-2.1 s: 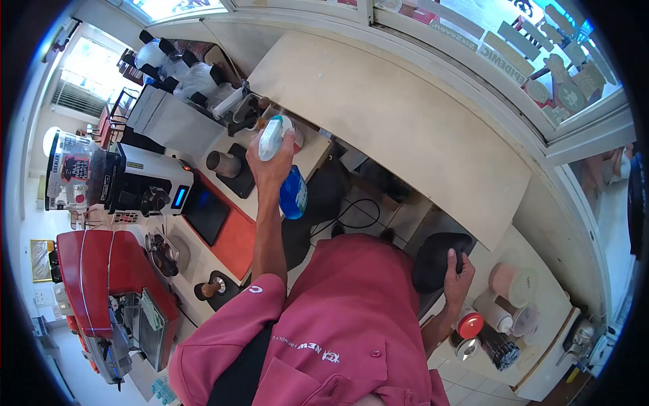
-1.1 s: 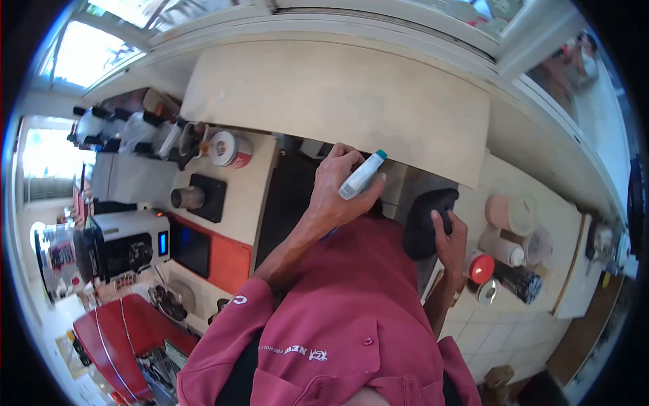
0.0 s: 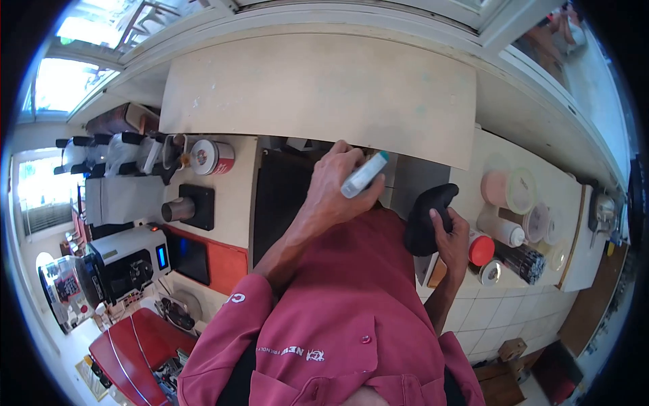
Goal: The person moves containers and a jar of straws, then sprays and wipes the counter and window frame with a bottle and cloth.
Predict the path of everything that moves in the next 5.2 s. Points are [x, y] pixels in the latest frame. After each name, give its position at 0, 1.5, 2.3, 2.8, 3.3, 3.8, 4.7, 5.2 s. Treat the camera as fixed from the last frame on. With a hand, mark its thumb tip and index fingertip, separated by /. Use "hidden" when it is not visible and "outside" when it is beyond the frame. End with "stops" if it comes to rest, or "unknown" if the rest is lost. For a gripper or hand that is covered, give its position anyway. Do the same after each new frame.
blue spray bottle: [362, 178] [206, 177] [278, 228] [284, 242] [277, 267] [284, 278] stops
dark grey cloth: [426, 218] [434, 207] [391, 97] [318, 107] [299, 66] [243, 69] [201, 69] [187, 103]
left hand: [377, 178]/[360, 174] [215, 150]/[207, 152] [284, 226]/[280, 220] [290, 241]/[287, 236] [285, 265]/[281, 263] [289, 274]/[288, 274] stops
right hand: [433, 210]/[438, 221] [474, 201]/[482, 186] [395, 115]/[386, 89] [311, 115]/[304, 102] [277, 64]/[272, 55] [224, 74]/[221, 67] [175, 74]/[174, 67] [168, 119]/[163, 119]

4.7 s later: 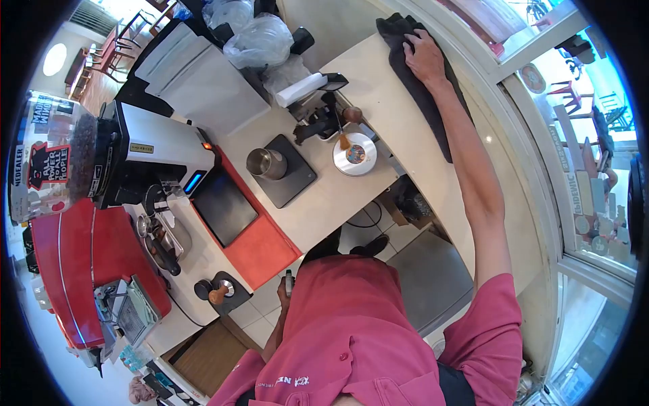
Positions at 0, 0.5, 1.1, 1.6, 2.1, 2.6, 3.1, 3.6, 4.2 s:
blue spray bottle: [289, 283] [289, 283] [289, 279] [292, 283] [290, 284] [291, 280] [296, 285] [302, 277] [290, 293]
dark grey cloth: [421, 73] [385, 86] [411, 80] [402, 96] [410, 73] [383, 93] [428, 99] [502, 241] [411, 84]
left hand: [297, 283]/[293, 281] [295, 280]/[293, 280] [299, 279]/[295, 277] [304, 282]/[299, 279] [300, 281]/[294, 278] [300, 277]/[297, 274] [303, 282]/[299, 277] [308, 274]/[303, 270] [298, 269]/[295, 263]
right hand: [396, 45]/[398, 36] [351, 74]/[343, 66] [384, 57]/[398, 37] [391, 85]/[375, 70] [398, 42]/[395, 28] [361, 75]/[350, 60] [418, 75]/[414, 57] [506, 235]/[514, 211] [395, 60]/[394, 47]

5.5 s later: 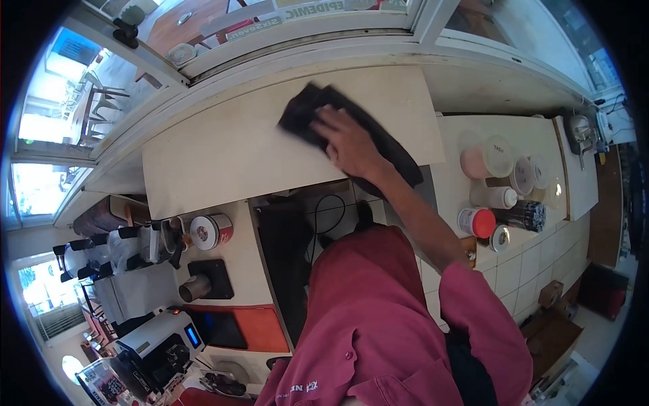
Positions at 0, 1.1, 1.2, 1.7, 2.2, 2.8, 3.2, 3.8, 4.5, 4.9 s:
blue spray bottle: hidden [301, 292] [300, 295] [310, 313] [313, 313] [318, 323] [307, 319] [309, 316] [298, 273] [298, 268]
dark grey cloth: [343, 132] [376, 160] [339, 159] [238, 185] [213, 193] [186, 193] [181, 191] [227, 145] [366, 140] [372, 130]
left hand: [300, 290]/[294, 288] [303, 300]/[298, 298] [304, 301]/[299, 300] [308, 311]/[308, 308] [316, 308]/[313, 307] [315, 319]/[316, 318] [310, 313]/[307, 311] [303, 304]/[295, 302] [307, 269]/[295, 264] [308, 266]/[302, 262]
right hand: [335, 143]/[316, 125] [392, 177]/[373, 157] [359, 179]/[337, 165] [231, 202]/[217, 192] [198, 194]/[185, 195] [171, 202]/[158, 205] [159, 206]/[148, 207] [194, 143]/[181, 138] [369, 137]/[356, 119] [369, 132]/[359, 112]

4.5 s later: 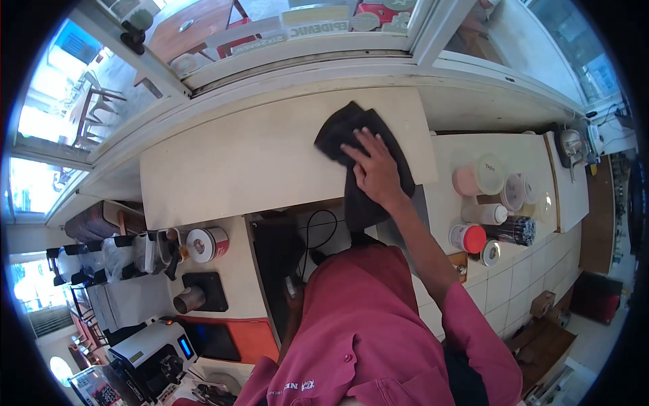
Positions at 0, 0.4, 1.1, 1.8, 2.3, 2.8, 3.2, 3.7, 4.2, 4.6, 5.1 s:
blue spray bottle: [291, 287] [292, 283] [292, 293] [286, 292] [289, 291] [290, 293] [286, 304] [294, 318] [296, 327] [296, 313] [297, 278]
dark grey cloth: [363, 160] [369, 151] [307, 170] [404, 147] [385, 151] [351, 156] [383, 150] [220, 180] [176, 163] [251, 132] [395, 113]
left hand: [300, 284]/[289, 279] [301, 280]/[296, 276] [298, 289]/[292, 285] [296, 288]/[283, 285] [297, 287]/[286, 283] [295, 292]/[285, 287] [293, 300]/[280, 300] [298, 312]/[289, 311] [297, 320]/[292, 320] [301, 308]/[295, 308] [304, 274]/[295, 269]
right hand: [366, 157]/[355, 140] [366, 153]/[357, 133] [307, 173]/[289, 165] [402, 137]/[399, 118] [381, 134]/[376, 117] [327, 179]/[337, 146] [360, 124]/[394, 104] [186, 179]/[176, 158] [145, 178]/[137, 171] [212, 135]/[199, 127] [383, 95]/[375, 82]

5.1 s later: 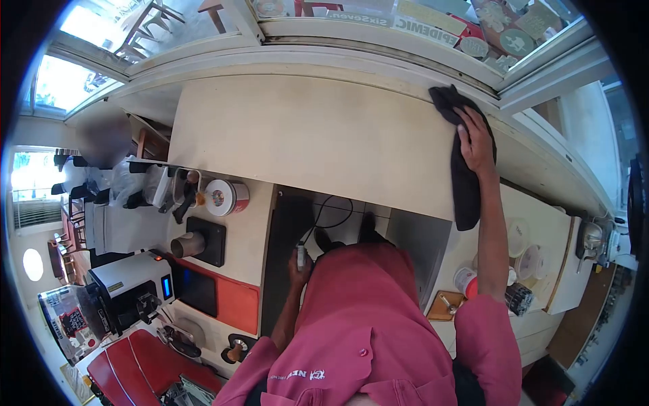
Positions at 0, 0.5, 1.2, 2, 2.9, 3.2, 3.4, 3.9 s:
blue spray bottle: [301, 258] [295, 283] hidden hidden hidden [306, 279] [305, 276] [307, 272]
dark grey cloth: [464, 147] [352, 98] [179, 92] [171, 96] [443, 111] [498, 131] [526, 154] [520, 158]
left hand: [310, 257]/[303, 249] [302, 280]/[297, 277] unknown
right hand: [461, 124]/[458, 108] [316, 91]/[305, 76] [152, 99]/[149, 92] [167, 81]/[173, 78] [476, 112]/[477, 103] [525, 137]/[527, 134] [556, 161]/[556, 164] [533, 149]/[545, 150]

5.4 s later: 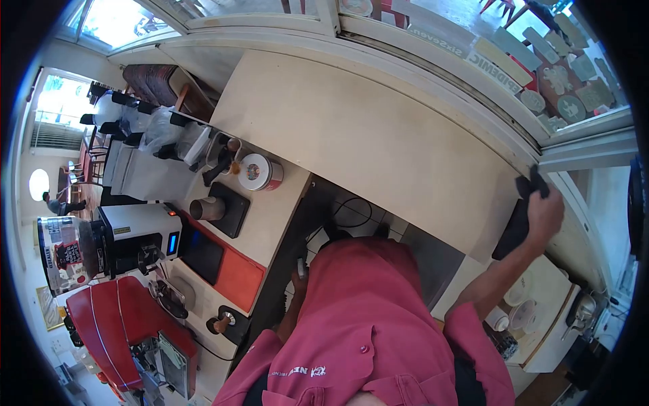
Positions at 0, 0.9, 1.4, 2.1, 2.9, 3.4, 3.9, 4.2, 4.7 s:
blue spray bottle: [301, 269] [308, 258] [315, 261] [311, 262] [330, 246] [363, 240] [369, 236] [401, 219] [482, 151]
dark grey cloth: [522, 208] [535, 225] [551, 249] [516, 178] [528, 184] stops
left hand: [307, 267]/[304, 261] [316, 260]/[312, 254] [325, 262]/[319, 253] [321, 261]/[308, 249] [338, 244]/[337, 235] [384, 224]/[377, 226] [393, 223]/[384, 222] [438, 201]/[427, 197] [532, 143]/[521, 134]
right hand: [539, 191]/[548, 185] [560, 216]/[553, 207] [581, 255]/[585, 259] [497, 168]/[500, 154] [516, 177]/[520, 165] stops

